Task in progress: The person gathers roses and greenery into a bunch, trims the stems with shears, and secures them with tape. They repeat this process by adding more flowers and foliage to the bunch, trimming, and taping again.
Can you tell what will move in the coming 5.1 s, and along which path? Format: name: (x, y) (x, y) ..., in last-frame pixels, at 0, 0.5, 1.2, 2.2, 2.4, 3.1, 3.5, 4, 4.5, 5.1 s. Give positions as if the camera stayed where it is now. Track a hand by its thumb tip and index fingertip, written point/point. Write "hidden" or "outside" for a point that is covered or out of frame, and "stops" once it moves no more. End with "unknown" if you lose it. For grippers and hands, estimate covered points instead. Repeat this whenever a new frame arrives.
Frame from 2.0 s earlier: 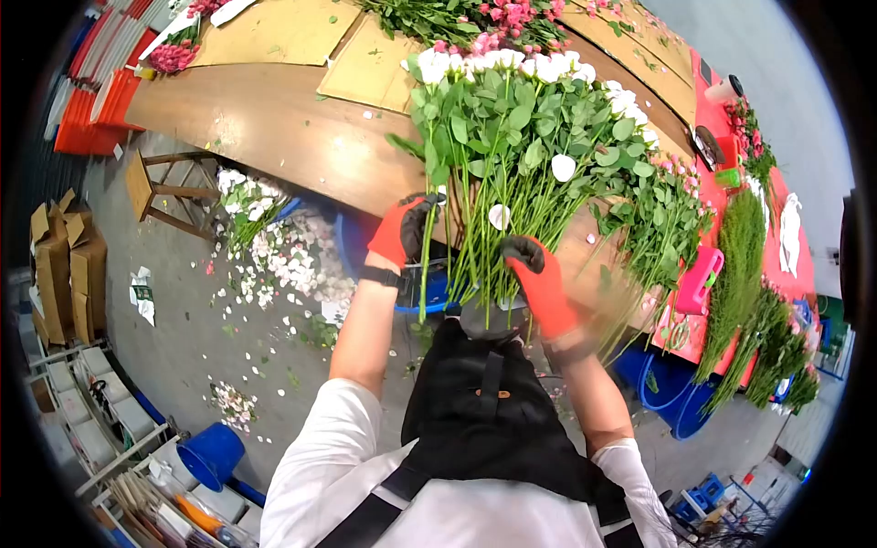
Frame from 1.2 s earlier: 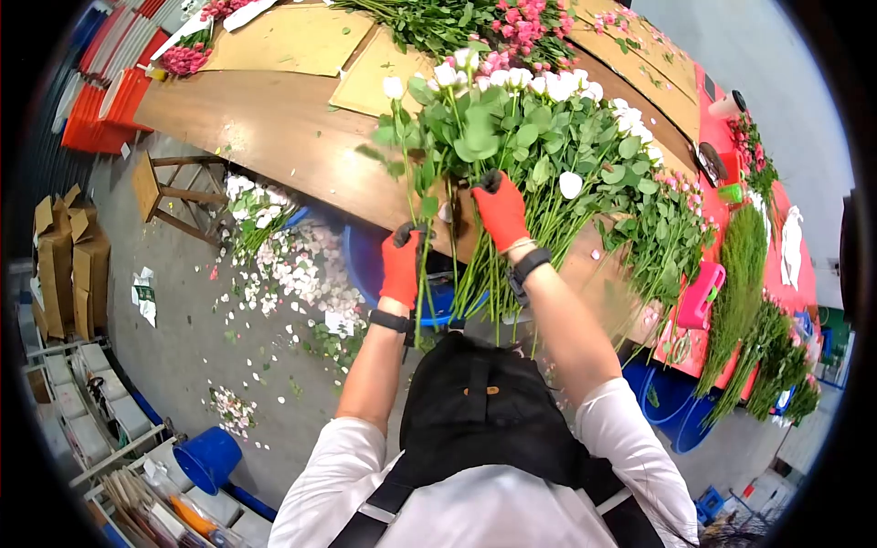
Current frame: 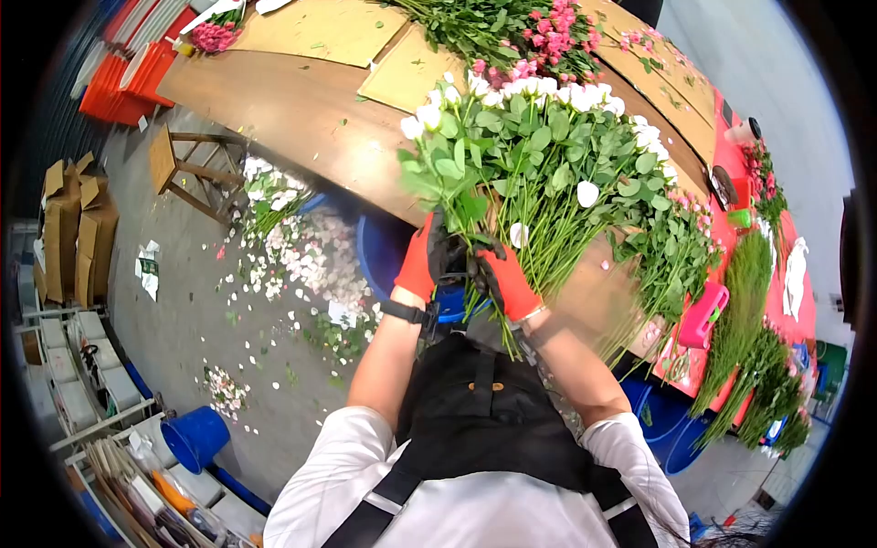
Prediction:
bunch of white and pink roses with feathery greenery: (449, 203) (411, 237) (423, 208) (475, 220) (439, 238) (382, 251) (451, 197) (626, 264) (654, 317) (676, 282)
left hand: (436, 214)/(451, 213) (413, 227)/(421, 236) (430, 202)/(442, 212) (482, 247)/(478, 224) (437, 248)/(445, 236) (382, 258)/(390, 265) (449, 208)/(464, 211) (612, 275)/(621, 275) (663, 310)/(657, 322) (683, 284)/(678, 283)
right hand: (478, 252)/(468, 246) (469, 229)/(483, 198) (528, 166)/(528, 150) (493, 306)/(503, 276) (462, 316)/(466, 285) (446, 193)/(460, 189) (525, 327)/(536, 304) (603, 390)/(620, 366) (655, 335)/(666, 331) (686, 366)/(692, 357)

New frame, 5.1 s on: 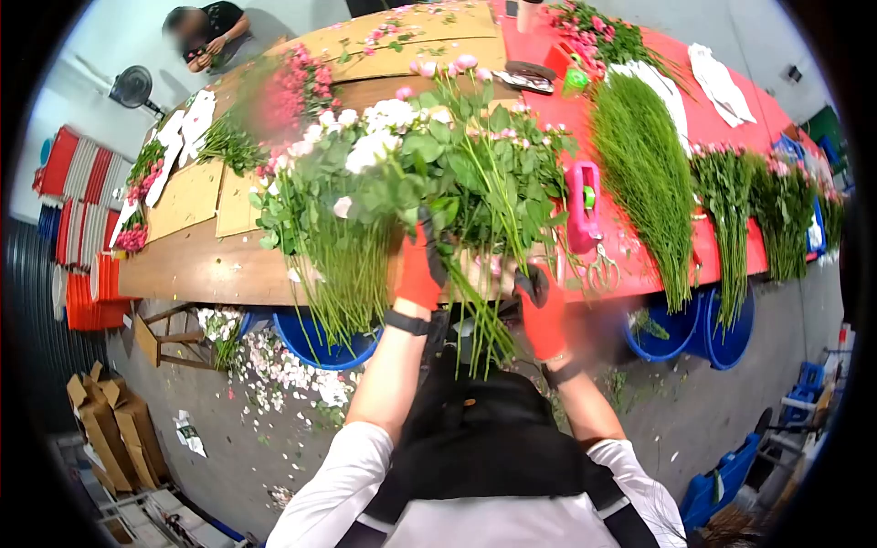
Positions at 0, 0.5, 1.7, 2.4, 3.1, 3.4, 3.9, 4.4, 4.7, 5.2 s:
bunch of white and pink roses with feathery greenery: (418, 219) (436, 211) (443, 218) (476, 214) (616, 233) (609, 242) (602, 238) (598, 233) (586, 233) (581, 218)
left hand: (419, 217)/(434, 216) (435, 207)/(432, 206) (434, 222)/(452, 218) (478, 201)/(488, 209) (610, 218)/(618, 222) (605, 222)/(613, 225) (601, 219)/(607, 223) (591, 210)/(599, 216) (579, 213)/(589, 212) (576, 200)/(589, 200)
right hand: (518, 284)/(525, 269) (480, 314)/(487, 287) (485, 308)/(492, 288) (661, 275)/(670, 269) (717, 259)/(714, 250) (694, 256)/(699, 245) (729, 232)/(726, 223) (708, 242)/(713, 235) (661, 284)/(676, 259) (724, 254)/(715, 236)

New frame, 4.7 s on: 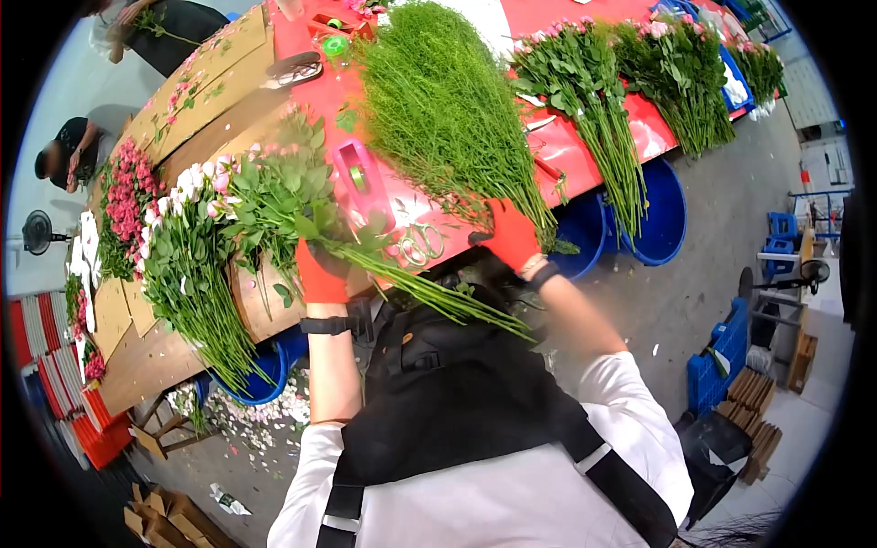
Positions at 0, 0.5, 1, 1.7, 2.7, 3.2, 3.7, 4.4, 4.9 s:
bunch of white and pink roses with feathery greenery: (326, 240) (308, 232) (297, 213) (285, 239) (278, 236) (301, 228) (312, 284) (368, 276) (360, 259)
left hand: (308, 225)/(321, 216) (293, 217)/(310, 207) (306, 210)/(315, 208) (288, 229)/(289, 221) (308, 265)/(302, 239) (343, 262)/(321, 232) (334, 286)/(339, 261) (383, 283)/(374, 269) (371, 256)/(369, 251)
right hand: (479, 235)/(491, 198) (508, 193)/(493, 170) (471, 240)/(456, 229) (350, 269)/(342, 220) (337, 296)/(338, 252) (354, 276)/(350, 235) (376, 297)/(362, 270) (410, 254)/(408, 227) (361, 214)/(374, 200)

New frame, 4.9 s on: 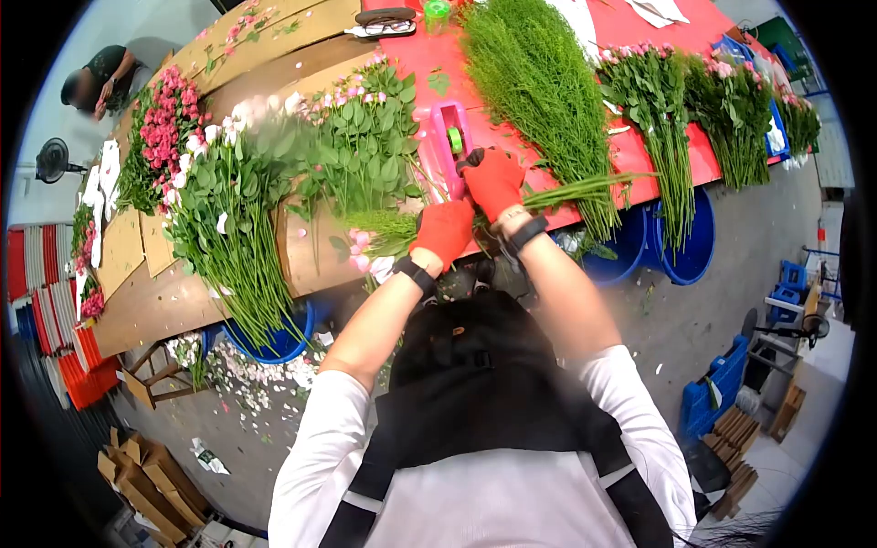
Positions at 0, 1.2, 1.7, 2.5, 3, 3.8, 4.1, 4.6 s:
bunch of white and pink roses with feathery greenery: (452, 222) (465, 225) (456, 243) (493, 319) (471, 251) (649, 126) (665, 110) (656, 127)
left hand: (465, 221)/(462, 215) (479, 241)/(471, 222) (471, 257)/(467, 229) (500, 340)/(517, 295) (478, 266)/(474, 237) (595, 240)/(608, 198) (494, 264)/(489, 226) (280, 334)/(260, 322)
right hand: (466, 176)/(477, 166) (483, 219)/(484, 208) (506, 229)/(485, 239) (512, 293)/(501, 267) (508, 291)/(500, 263) (670, 215)/(685, 196) (666, 160)/(687, 140) (582, 127)/(586, 103)

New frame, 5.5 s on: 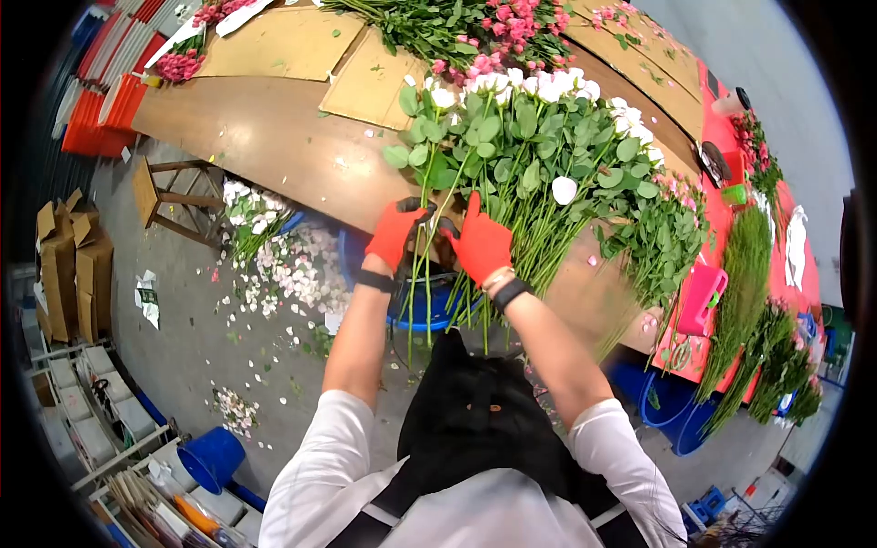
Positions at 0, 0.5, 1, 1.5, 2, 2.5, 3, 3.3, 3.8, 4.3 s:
bunch of white and pink roses: (428, 178) (425, 202) (417, 201) (417, 223) (416, 221) (419, 213) (421, 218) (418, 218) (410, 216) (410, 208)
left hand: (429, 212)/(433, 211) (443, 244)/(448, 236) (436, 248)/(441, 244) (432, 251)/(437, 252) (425, 242)/(431, 242) (426, 219)/(436, 223) (428, 227)/(437, 220) (428, 231)/(439, 225) (420, 222)/(441, 224) (409, 190)/(417, 201)
right hand: (452, 234)/(477, 201) (464, 211)/(467, 204) (432, 233)/(444, 214) (454, 245)/(465, 223) (455, 276)/(466, 259) (456, 283)/(464, 271) (462, 276)/(471, 265) (452, 251)/(461, 241) (431, 263)/(447, 249) (442, 289)/(453, 265)

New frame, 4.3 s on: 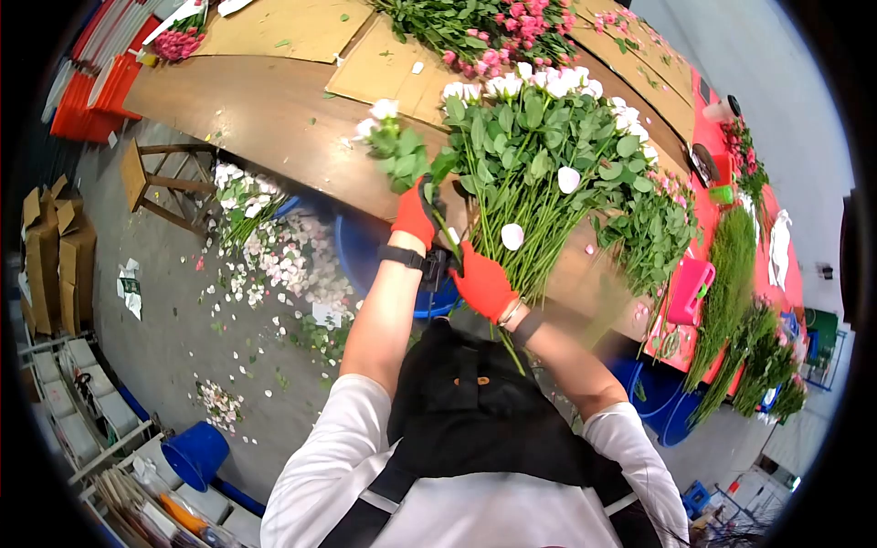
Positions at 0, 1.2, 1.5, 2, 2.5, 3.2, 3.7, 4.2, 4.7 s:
bunch of white and pink roses: (422, 189) (504, 189) (567, 207) (593, 227) (632, 282) (663, 286) (678, 273) (639, 248) (654, 242)
left hand: (420, 171)/(428, 183) (515, 186)/(524, 188) (565, 205)/(572, 208) (611, 226)/(612, 225) (642, 271)/(636, 278) (670, 296)/(666, 301) (668, 295)/(664, 288) (634, 277)/(641, 260) (651, 265)/(653, 260)
right hand: (453, 269)/(464, 246) (535, 273)/(546, 246) (576, 309)/(590, 284) (629, 398)/(629, 381) (639, 310)/(651, 309) (702, 331)/(708, 316) (666, 350)/(681, 335) (673, 291)/(688, 284) (707, 302)/(710, 296)

